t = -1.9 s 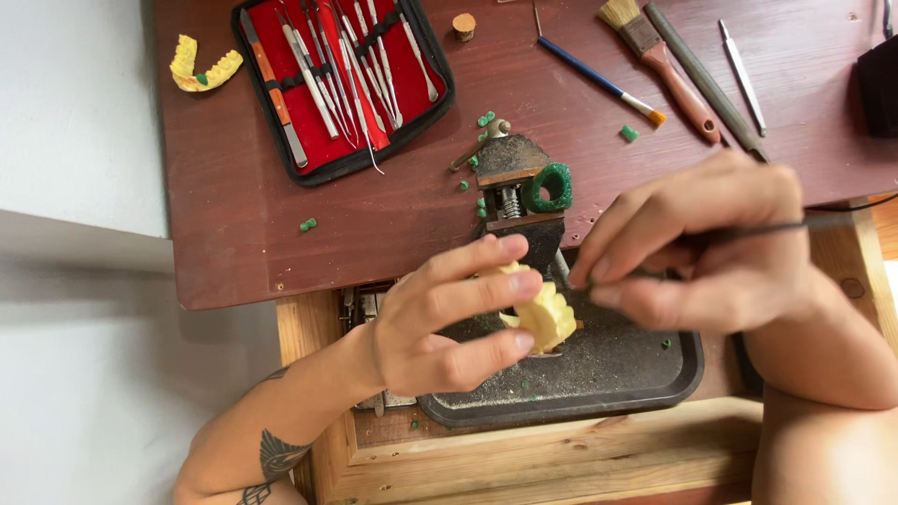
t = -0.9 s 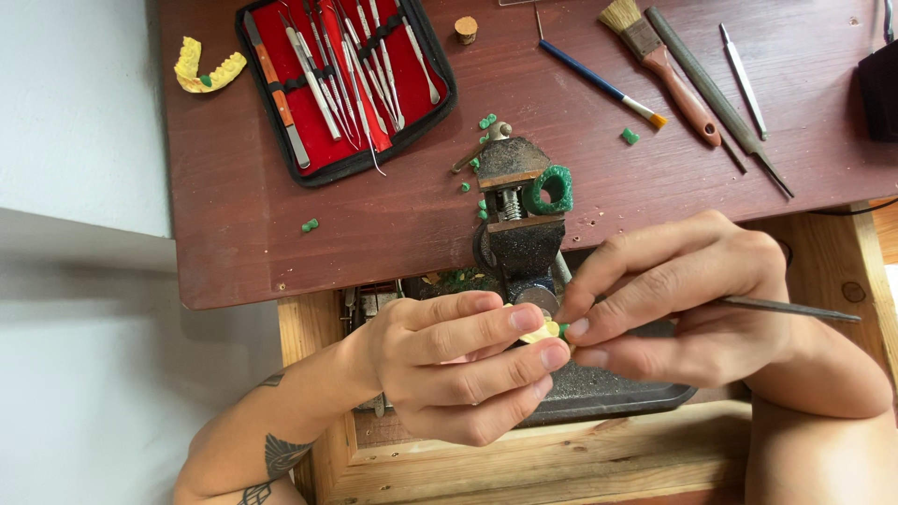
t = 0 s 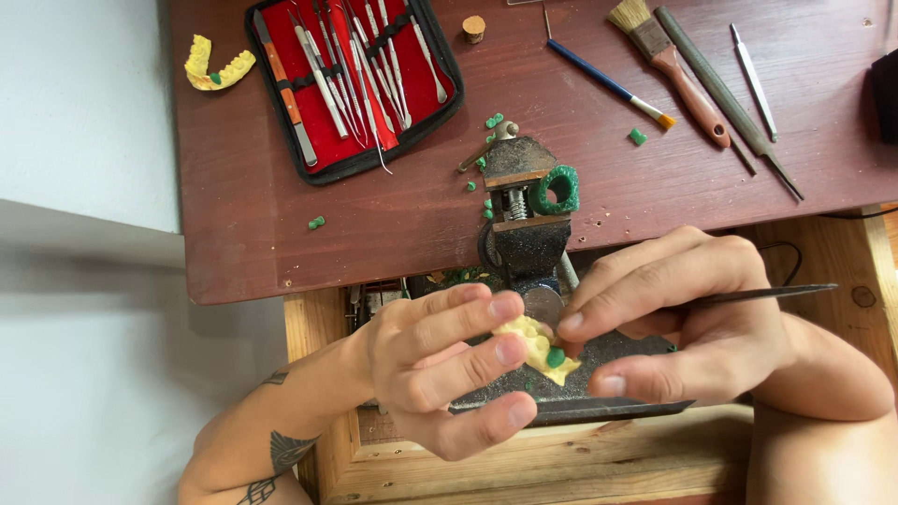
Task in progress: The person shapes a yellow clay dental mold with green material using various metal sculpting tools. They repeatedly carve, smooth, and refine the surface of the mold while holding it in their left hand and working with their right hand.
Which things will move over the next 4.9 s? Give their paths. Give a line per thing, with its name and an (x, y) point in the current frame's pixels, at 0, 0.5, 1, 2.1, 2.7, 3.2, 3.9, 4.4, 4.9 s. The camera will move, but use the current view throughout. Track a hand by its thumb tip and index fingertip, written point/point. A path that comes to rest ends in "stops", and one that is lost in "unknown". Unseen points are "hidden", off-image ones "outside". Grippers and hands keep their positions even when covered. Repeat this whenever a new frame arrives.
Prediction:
yellow dental mold: (539, 348) (515, 366) (513, 324) (533, 327) (429, 242) (423, 223) (484, 285) (501, 284) (502, 281)
small green wax tooth piece: (556, 358) (530, 324) (551, 294) (566, 287) hidden hidden hidden hidden hidden
thin dark needle file: (751, 295) (788, 311) (765, 287) (731, 276) (691, 410) (590, 358) (644, 282) stops
left hand: (505, 397)/(521, 409) (541, 446)/(519, 308) (473, 387)/(545, 274) (510, 388)/(547, 270) (422, 305)/(425, 181) (427, 285)/(410, 166) (501, 336)/(474, 252) (514, 333)/(494, 264) (517, 331)/(496, 268)
right hand: (601, 392)/(564, 336) (595, 322)/(583, 291) (588, 303)/(570, 277) (569, 307)/(563, 272) (578, 352)/(574, 339) (556, 349)/(534, 337) (659, 312)/(650, 293) (610, 244)/(620, 239) (663, 327)/(605, 288)

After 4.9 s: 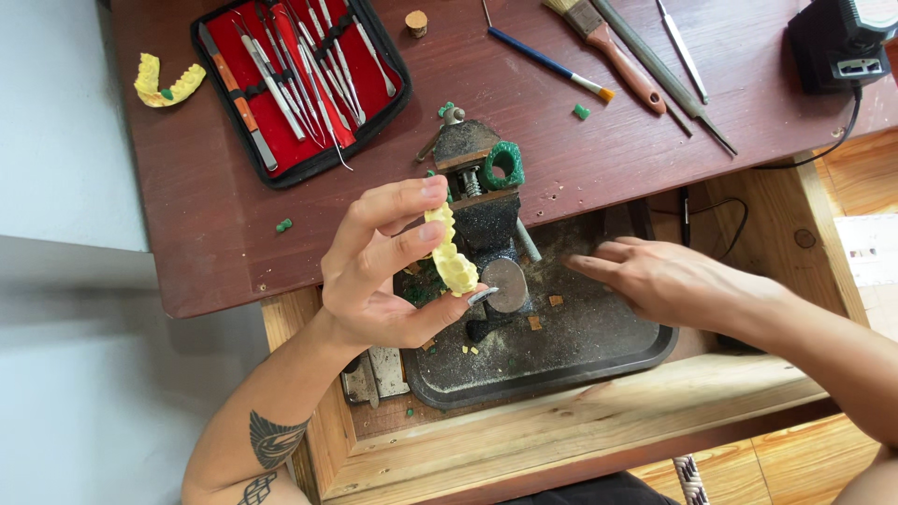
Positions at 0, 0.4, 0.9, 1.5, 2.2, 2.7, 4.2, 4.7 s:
yellow dental mold: (448, 248) (453, 258) (454, 257) (452, 268) (441, 279) (430, 266) (463, 245) (464, 245)
corded electric wax pen: (685, 213) (689, 221) (686, 203) (728, 278) (742, 221) (664, 165) (611, 122) (608, 119)
left hand: (469, 294)/(438, 235) (475, 291)/(441, 242) (480, 289)/(445, 241) (475, 307)/(442, 253) (448, 329)/(431, 234) (437, 310)/(407, 250) (471, 274)/(462, 238) (475, 270)/(461, 237)
right hand: (625, 287)/(568, 257) (703, 219)/(686, 208) (685, 215)/(714, 209) (765, 253)/(738, 236) (808, 186)/(770, 189) (669, 206)/(668, 165) (595, 156)/(596, 121) (593, 146)/(589, 127)

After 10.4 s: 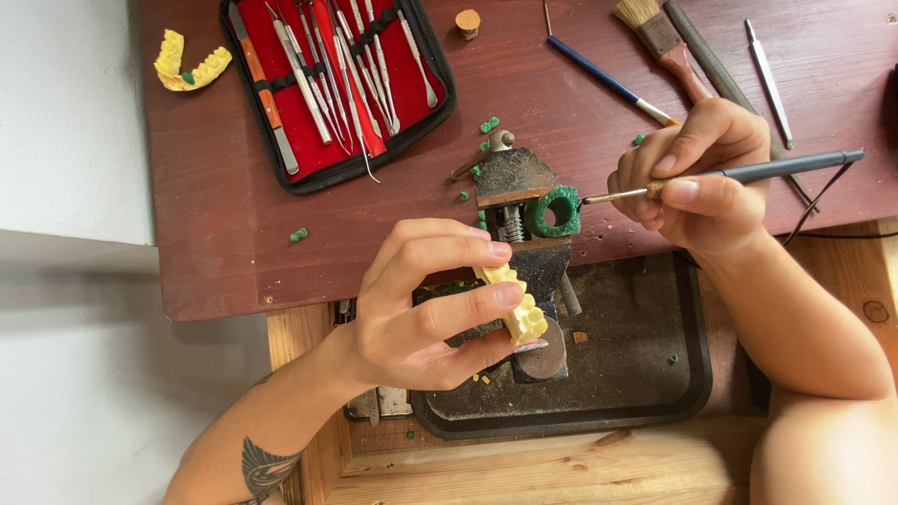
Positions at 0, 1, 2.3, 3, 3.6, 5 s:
corded electric wax pen: (730, 175) (729, 176) (697, 306) (687, 301) (690, 296) (676, 297)
left hand: (525, 330)/(512, 295) (522, 329)/(510, 294) (527, 322)/(498, 278) (524, 315)/(505, 270) (522, 315)/(510, 274) (525, 312)/(504, 282)
right hand: (670, 191)/(670, 174) (669, 192)/(669, 174) (634, 314)/(645, 299) (642, 310)/(644, 295) (649, 308)/(648, 294) (633, 309)/(637, 292)

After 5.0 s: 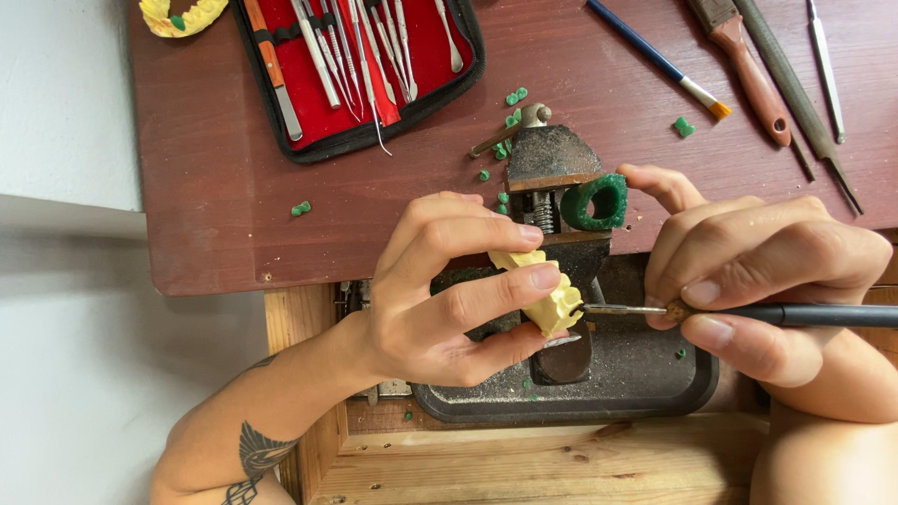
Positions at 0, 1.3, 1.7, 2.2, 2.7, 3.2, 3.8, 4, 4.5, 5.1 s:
left hand: (559, 312)/(545, 280) (558, 311)/(548, 282) (558, 314)/(547, 281) (569, 333)/(536, 267) (568, 326)/(538, 273) stops

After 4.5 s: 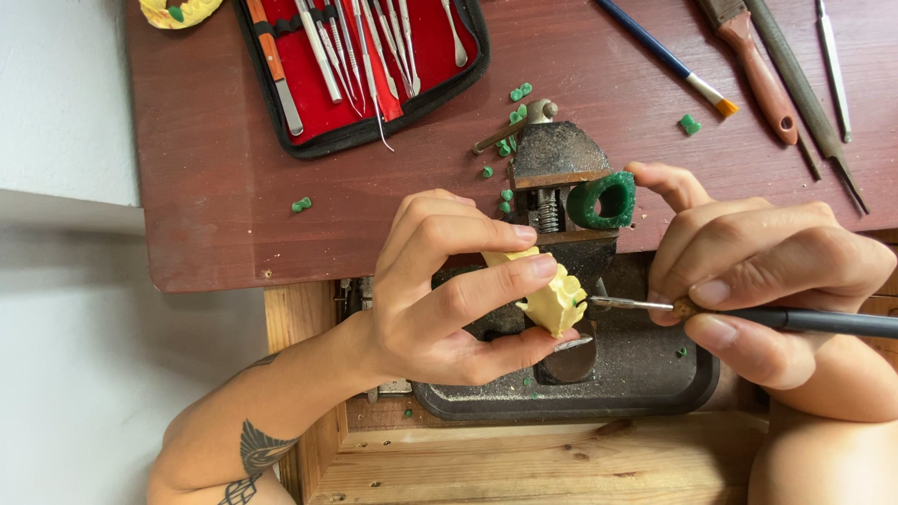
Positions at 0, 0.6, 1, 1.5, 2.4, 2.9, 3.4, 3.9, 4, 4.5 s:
left hand: (572, 326)/(543, 272) (567, 326)/(543, 279) (562, 327)/(548, 292) stops

